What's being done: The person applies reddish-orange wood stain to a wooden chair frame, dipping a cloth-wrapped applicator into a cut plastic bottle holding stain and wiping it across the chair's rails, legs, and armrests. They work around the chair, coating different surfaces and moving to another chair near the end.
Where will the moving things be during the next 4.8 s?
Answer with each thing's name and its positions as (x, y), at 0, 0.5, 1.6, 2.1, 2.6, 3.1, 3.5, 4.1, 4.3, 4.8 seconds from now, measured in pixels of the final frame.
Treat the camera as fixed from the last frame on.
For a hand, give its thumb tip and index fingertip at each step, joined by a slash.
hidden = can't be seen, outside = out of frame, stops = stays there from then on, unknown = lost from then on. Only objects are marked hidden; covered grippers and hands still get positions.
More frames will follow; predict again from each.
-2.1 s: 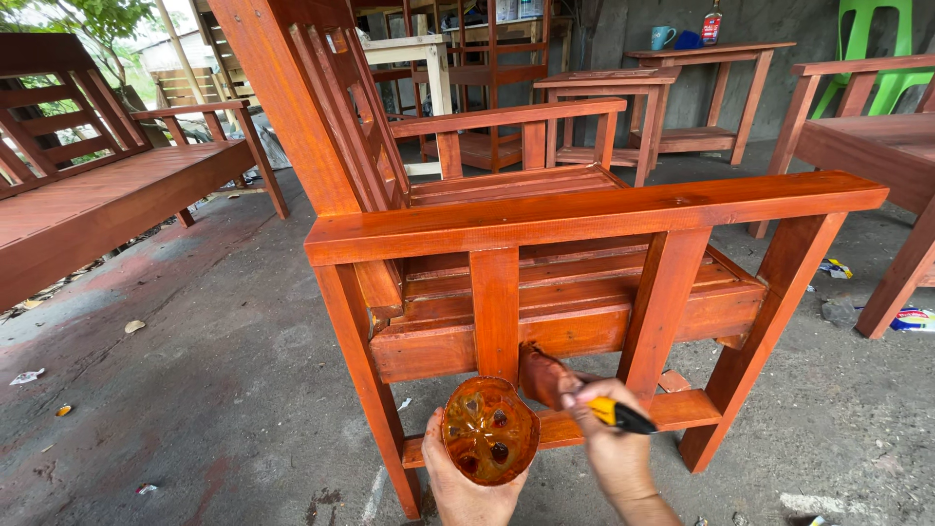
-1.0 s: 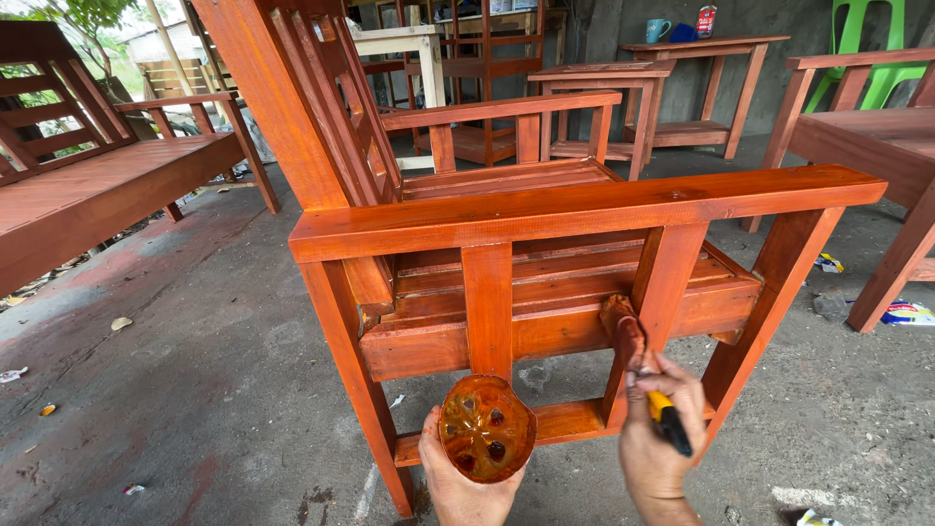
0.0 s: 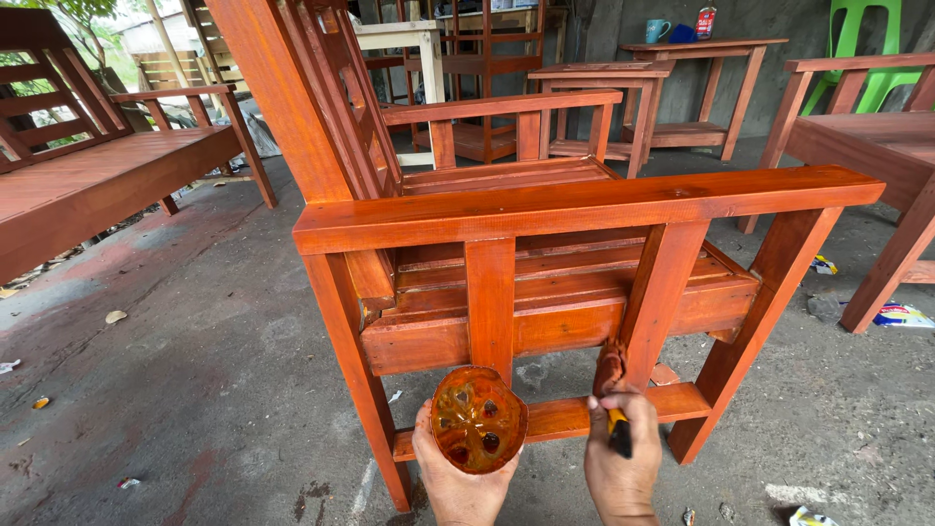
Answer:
cut plastic bottle of stain: (478, 419) (477, 416) (471, 419) (474, 419) (486, 413) (479, 415) (478, 414) (491, 419) (501, 430) (520, 446)
cloth-wrapped brush with yellow and black handle: (615, 394) (645, 336) (642, 385) (585, 375) (599, 382) (561, 398) (588, 382) (607, 355) (655, 326) (534, 437)
left hand: (522, 440)/(432, 401) (523, 440)/(427, 396) (518, 442)/(422, 399) (520, 441)/(425, 402) (531, 436)/(440, 396) (524, 441)/(433, 397) (525, 438)/(429, 396) (534, 442)/(438, 397) (542, 455)/(447, 393) (562, 461)/(466, 400)
right hand: (591, 401)/(608, 406) (625, 323)/(638, 331) (624, 388)/(631, 392) (576, 386)/(587, 388) (591, 390)/(596, 393) (547, 400)/(554, 400) (577, 392)/(590, 392) (594, 363)/(600, 362) (638, 336)/(647, 334) (536, 460)/(528, 450)

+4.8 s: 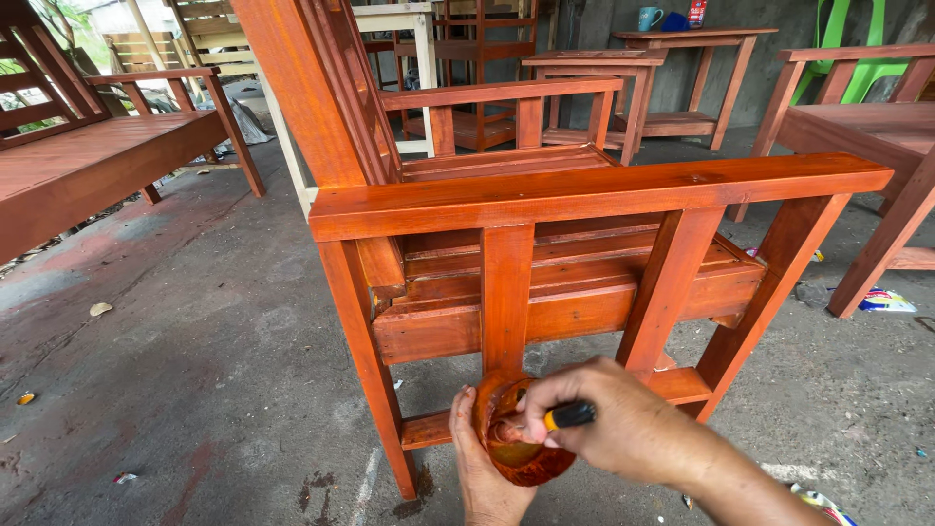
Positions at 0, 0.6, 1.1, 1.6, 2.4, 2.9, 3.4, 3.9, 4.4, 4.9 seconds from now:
cut plastic bottle of stain: (520, 432) (520, 406) (559, 409) (551, 398) (525, 392) (523, 399) (539, 398) (540, 407) (533, 401) (539, 393)
cloth-wrapped brush with yellow and black handle: (538, 422) (533, 426) (598, 431) (630, 389) (668, 346) (654, 362) (666, 344) (646, 388) (684, 306) (687, 290)
left hand: (561, 446)/(466, 388) (561, 438)/(476, 387) (601, 424)/(512, 373) (584, 405)/(501, 380) (555, 400)/(475, 370) (559, 410)/(476, 379) (575, 417)/(490, 381) (573, 425)/(487, 386) (571, 419)/(486, 382) (573, 408)/(487, 372)
right hand: (540, 445)/(533, 436) (524, 447)/(524, 442) (591, 460)/(605, 449) (627, 409)/(639, 396) (646, 352)/(664, 351) (648, 375)/(665, 371) (657, 351)/(671, 347) (636, 395)/(647, 392) (675, 316)/(692, 308) (677, 315)/(700, 307)

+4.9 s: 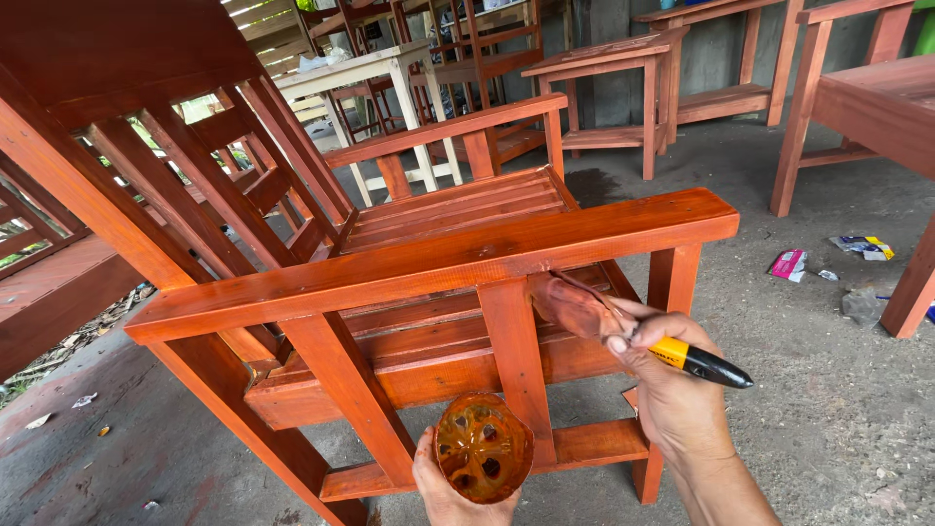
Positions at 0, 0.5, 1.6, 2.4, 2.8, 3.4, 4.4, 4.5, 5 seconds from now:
cut plastic bottle of stain: (482, 447) (478, 449) (472, 457) (467, 462) (471, 461) (472, 461) (499, 450) stops
cloth-wrapped brush with yellow and black handle: (631, 332) (631, 341) (616, 459) (639, 450) (628, 460) (625, 448) (603, 433) (605, 429) (625, 430)
left hand: (521, 464)/(426, 425) (519, 466)/(428, 425) (515, 481)/(424, 433) (510, 487)/(413, 445) (513, 485)/(415, 442) (515, 485)/(419, 446) (543, 475)/(447, 435) stops
right hand: (623, 361)/(645, 354) (629, 361)/(648, 357) (604, 455)/(612, 453) (630, 447)/(637, 439) (621, 455)/(629, 452) (614, 440)/(628, 435) (592, 434)/(599, 429) (597, 432)/(601, 428) (615, 429)/(621, 417)

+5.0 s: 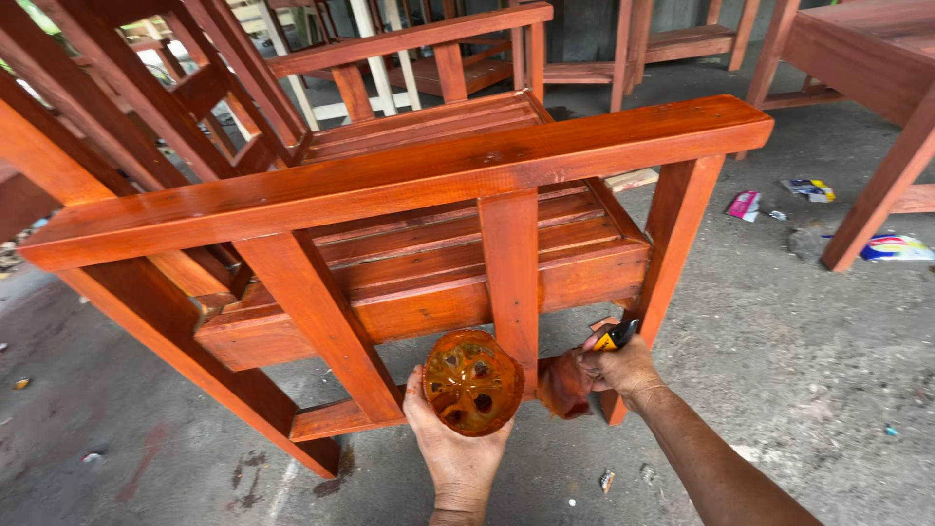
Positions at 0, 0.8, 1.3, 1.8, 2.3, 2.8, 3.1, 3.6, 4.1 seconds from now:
cut plastic bottle of stain: (473, 383) (464, 383) (478, 380) (464, 388) (470, 387) (453, 406) (464, 422) (486, 424) (507, 422)
cloth-wrapped brush with yellow and black handle: (589, 361) (590, 345) (593, 393) (574, 350) (591, 363) (582, 358) (581, 356) (603, 364) (532, 455)
left hand: (515, 405)/(418, 370) (506, 405)/(409, 369) (521, 402)/(424, 364) (506, 412)/(408, 375) (514, 409)/(414, 371) (496, 429)/(399, 387) (500, 450)/(411, 393) (512, 454)/(433, 387) (555, 472)/(477, 393)
right hand: (579, 360)/(586, 349) (576, 345)/(585, 341) (585, 395)/(594, 388) (560, 351)/(568, 341) (578, 362)/(583, 353) (574, 356)/(580, 348) (575, 355)/(583, 343) (598, 381)/(605, 377) (543, 480)/(535, 482)

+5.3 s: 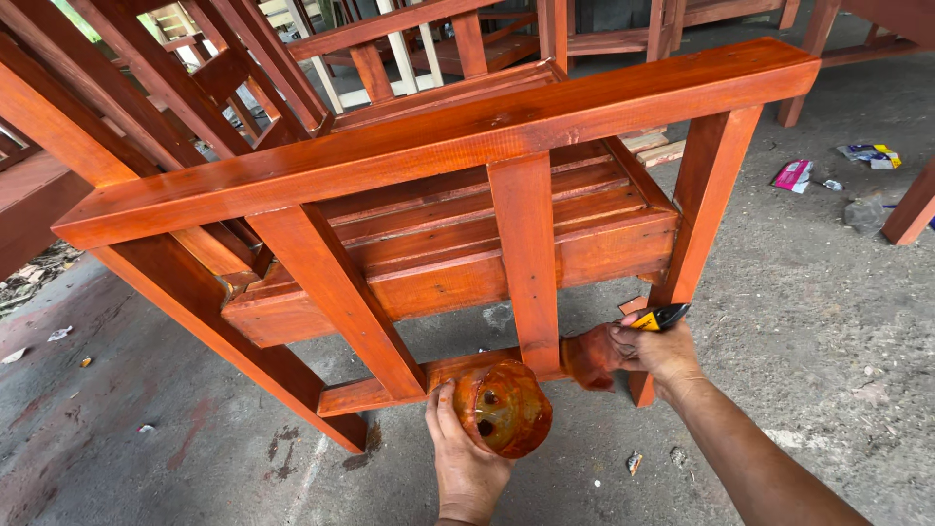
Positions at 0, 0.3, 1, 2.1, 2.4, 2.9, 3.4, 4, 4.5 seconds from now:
cut plastic bottle of stain: (501, 408) (499, 404) (497, 402) (516, 376) (521, 373) (538, 376) (546, 380) (544, 380) (550, 374)
cloth-wrapped brush with yellow and black handle: (625, 336) (613, 336) (608, 311) (624, 354) (636, 347) (660, 371) (705, 321) (663, 324) (661, 295)
left hand: (523, 443)/(448, 374) (523, 439)/(443, 372) (521, 440)/(440, 371) (542, 410)/(454, 339) (555, 407)/(462, 335) (572, 409)/(479, 339) (582, 407)/(488, 344) (580, 413)/(487, 345) (588, 408)/(490, 336)
right hand: (616, 333)/(628, 324) (598, 337)/(607, 327) (595, 313)/(604, 311) (620, 368)/(620, 362) (646, 387)/(622, 335) (654, 386)/(634, 367) (690, 322)/(696, 317) (664, 356)/(635, 340) (660, 327)/(646, 320)

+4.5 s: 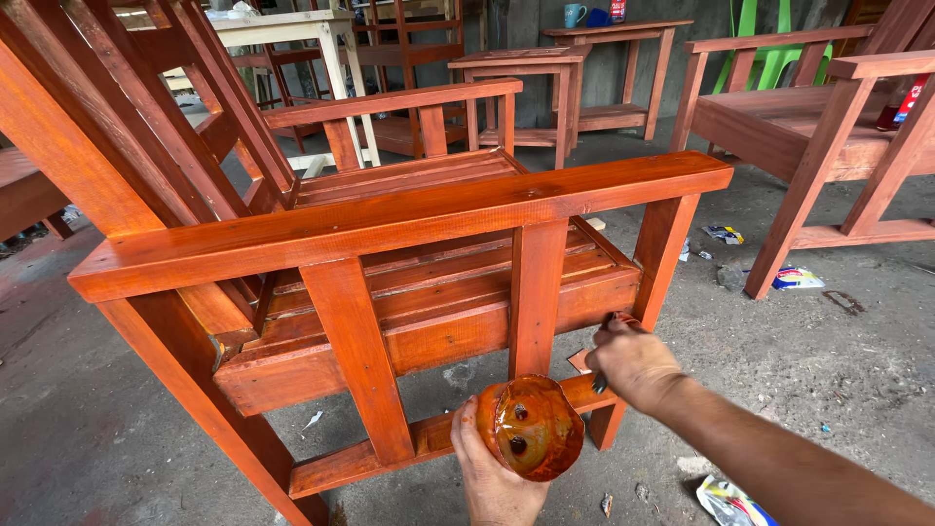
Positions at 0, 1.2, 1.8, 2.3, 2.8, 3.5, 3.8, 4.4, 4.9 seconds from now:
cut plastic bottle of stain: (529, 427) (524, 417) (518, 417) (512, 422) (506, 428) (502, 430) (503, 432) (506, 436) (517, 432)
cloth-wrapped brush with yellow and black handle: (611, 348) (668, 254) (673, 310) (631, 359) (609, 371) (634, 372) (673, 311) (666, 341) (627, 355)
left hand: (566, 457)/(470, 394) (558, 447)/(464, 388) (554, 447)/(458, 391) (548, 444)/(451, 397) (543, 449)/(453, 398) (537, 455)/(444, 402) (539, 453)/(444, 405) (538, 462)/(443, 409) (551, 459)/(454, 400)
right hand: (614, 376)/(601, 371) (658, 260)/(661, 256) (666, 312)/(679, 311) (627, 360)/(643, 358) (598, 382)/(612, 379) (624, 371)/(633, 369) (658, 312)/(666, 325) (648, 332)/(657, 339) (617, 360)/(630, 357)

